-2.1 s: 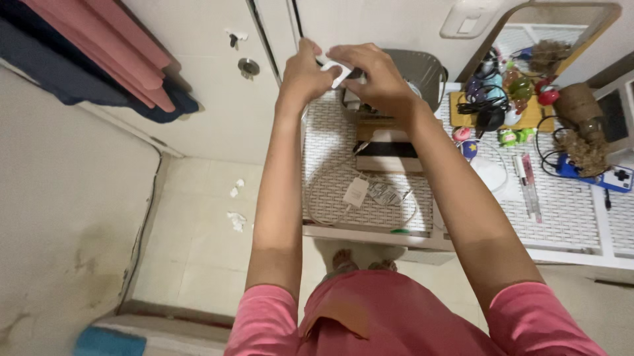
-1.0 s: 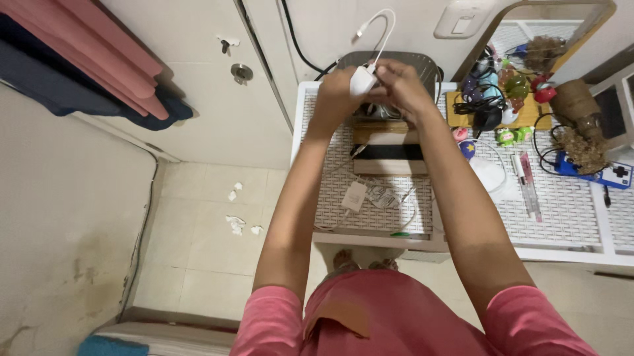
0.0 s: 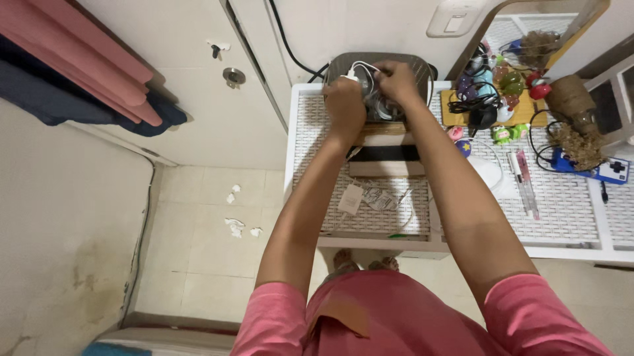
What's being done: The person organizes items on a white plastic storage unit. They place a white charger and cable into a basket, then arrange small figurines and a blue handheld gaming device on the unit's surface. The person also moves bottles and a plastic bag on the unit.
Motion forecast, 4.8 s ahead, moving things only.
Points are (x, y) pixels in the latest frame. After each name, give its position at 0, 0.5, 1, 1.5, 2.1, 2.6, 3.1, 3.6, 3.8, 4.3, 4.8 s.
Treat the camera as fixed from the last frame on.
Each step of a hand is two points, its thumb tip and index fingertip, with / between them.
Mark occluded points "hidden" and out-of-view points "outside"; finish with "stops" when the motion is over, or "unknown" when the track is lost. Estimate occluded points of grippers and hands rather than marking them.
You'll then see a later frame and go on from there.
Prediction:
white adapter with short cable: (351, 79) (350, 82) (341, 95) stops
white charger with long cable: (350, 199) (350, 199) (350, 199) (359, 202) (382, 154) (422, 120) (373, 149) (369, 129) (391, 135) (404, 166) (398, 147)
left hand: (357, 96)/(350, 93) (343, 82)/(345, 88) (362, 151)/(348, 142) (363, 223)/(341, 185) (387, 146)/(360, 117) (403, 96)/(406, 64) (408, 52)/(441, 41) (388, 35)/outside (401, 49)/(410, 15) (433, 87)/(485, 98) (382, 39)/outside
right hand: (379, 76)/(376, 70) (370, 95)/(364, 84) (373, 99)/(365, 92) (365, 202)/(351, 189) (371, 166)/(375, 141) (405, 126)/(421, 98) (410, 149)/(426, 124) (399, 177)/(394, 182) (415, 201)/(407, 198) (482, 58)/(478, 61) (452, 155)/(448, 151)

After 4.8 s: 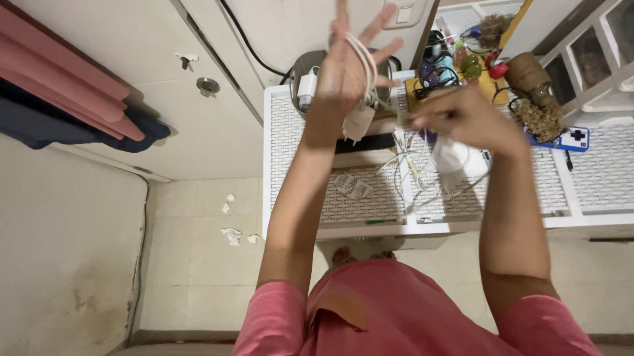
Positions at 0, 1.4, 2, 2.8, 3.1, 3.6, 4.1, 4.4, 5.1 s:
white charger with long cable: (358, 122) (385, 131) (374, 104) (404, 84) (392, 74) (365, 58) (353, 79) (347, 86) (357, 85)
left hand: (328, 24)/outside (423, 49)/(436, 87) (362, 5)/(353, 49) (355, 29)/(349, 60) (370, 42)/(364, 73) (324, 28)/(336, 65) (331, 78)/(336, 68) (338, 88)/(338, 86) (331, 85)/(335, 77)
right hand: (410, 125)/(407, 122) (447, 31)/(433, 33) (395, 95)/(384, 92) (413, 88)/(409, 68) (400, 78)/(402, 29) (368, 60)/(375, 42) (357, 85)/(350, 71) (354, 90)/(348, 78) (365, 76)/(356, 68)

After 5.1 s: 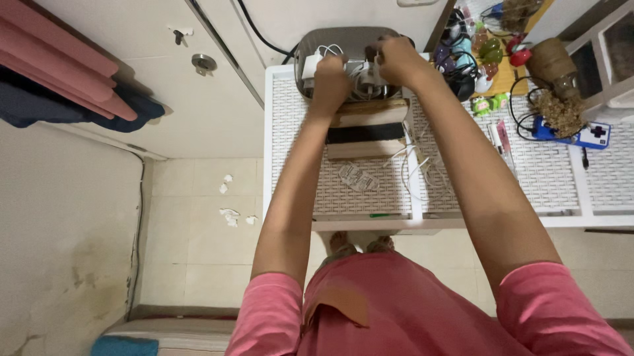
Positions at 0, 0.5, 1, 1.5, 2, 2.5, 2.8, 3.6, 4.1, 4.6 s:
white charger with long cable: (373, 73) (412, 84) (418, 82) stops
white USB cable: (416, 162) (416, 162) (431, 157) (439, 162) (432, 154) (463, 127) (486, 107) (514, 81) (481, 96) (423, 73)
left hand: (342, 68)/(347, 59) (402, 72)/(404, 44) (450, 135)/(453, 126) (437, 139)/(451, 124) (411, 146)/(408, 135) (408, 133)/(417, 124) (421, 97)/(433, 92) (456, 70)/(454, 40) (542, 32)/(522, 75) outside/(490, 3)
right hand: (381, 61)/(371, 50) (422, 79)/(419, 48) (441, 146)/(444, 149) (458, 156)/(465, 151) (484, 140)/(486, 131) (546, 112)/(547, 110) (623, 88)/(626, 87) outside (536, 32)/(544, 22) (429, 152)/(418, 143)

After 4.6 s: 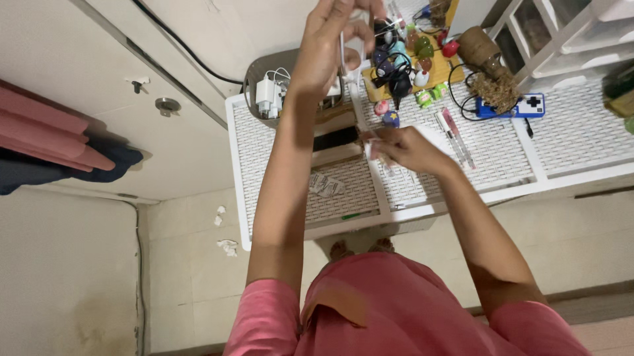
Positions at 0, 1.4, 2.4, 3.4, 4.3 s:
white USB cable: (355, 79) (402, 62) (363, 85) (333, 73) (392, 107)
left hand: outside/(372, 13) (357, 70)/(406, 70) (390, 76)/(404, 50) (302, 28)/outside (390, 81)/(384, 122)
right hand: (372, 146)/(363, 140) (480, 45)/(473, 48) (540, 100)/(520, 95) (436, 105)/(432, 94) (405, 80)/(401, 84)

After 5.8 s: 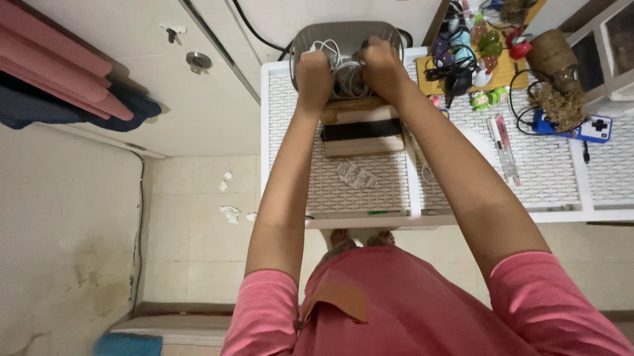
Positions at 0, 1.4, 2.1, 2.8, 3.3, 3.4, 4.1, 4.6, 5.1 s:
silver pill blister pack: (357, 175) (365, 175) (351, 150) (346, 143) stops
white and yellow pen: (419, 158) (419, 158) (419, 158) (415, 129) (462, 113) (501, 104) (535, 148) (529, 155) (529, 155)
white face mask: (481, 148) (481, 148) (481, 148) (481, 148) (481, 148) (481, 148) (489, 148) (454, 99) (381, 66)
brown wooden stand with black band: (363, 129) (367, 135) (347, 136) stops
left hand: (326, 62)/(326, 66) (349, 104)/(357, 100) (334, 116)/(340, 107) (405, 124)/(415, 105) (434, 124)/(441, 113) (440, 130)/(443, 117) (469, 153)/(460, 146) (433, 112)/(420, 91) (362, 67)/(369, 63)
right hand: (365, 63)/(360, 60) (375, 175)/(371, 165) (363, 149)/(360, 137) (414, 137)/(424, 134) (462, 127)/(460, 124) (495, 120)/(496, 118) (518, 134)/(524, 129) (479, 96)/(485, 89) (387, 65)/(397, 26)

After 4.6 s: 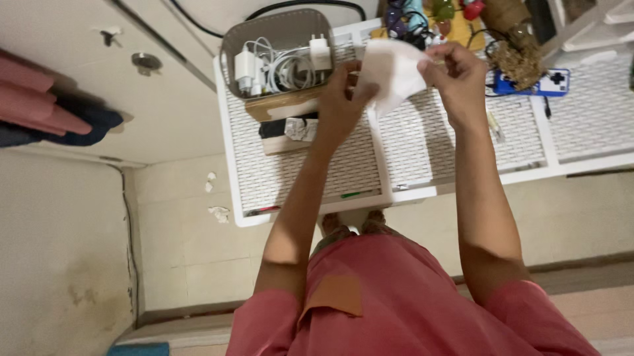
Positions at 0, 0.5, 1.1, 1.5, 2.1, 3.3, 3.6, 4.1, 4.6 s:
white face mask: (392, 71) (305, 47) (279, 76) (280, 72) (280, 68) (280, 59) (292, 69) (193, 32) (234, 23)
coiled black cable: (416, 36) (416, 36) (416, 36) (416, 36) (416, 36) outside (396, 4) (288, 51) (295, 73)
left hand: (379, 87)/(365, 67) (296, 51)/(304, 46) (260, 81)/(258, 84) (256, 83)/(255, 88) (355, 58)/(350, 44) (286, 76)/(254, 53) (272, 62)/(265, 50) (172, 11)/outside (225, 11)/(225, 5)
right hand: (422, 65)/(426, 57) (317, 46)/(320, 2) (314, 55)/(310, 58) (311, 57)/(306, 51) (414, 38)/(419, 15) outside outside (290, 42)/(291, 41) (295, 29)/(294, 22)

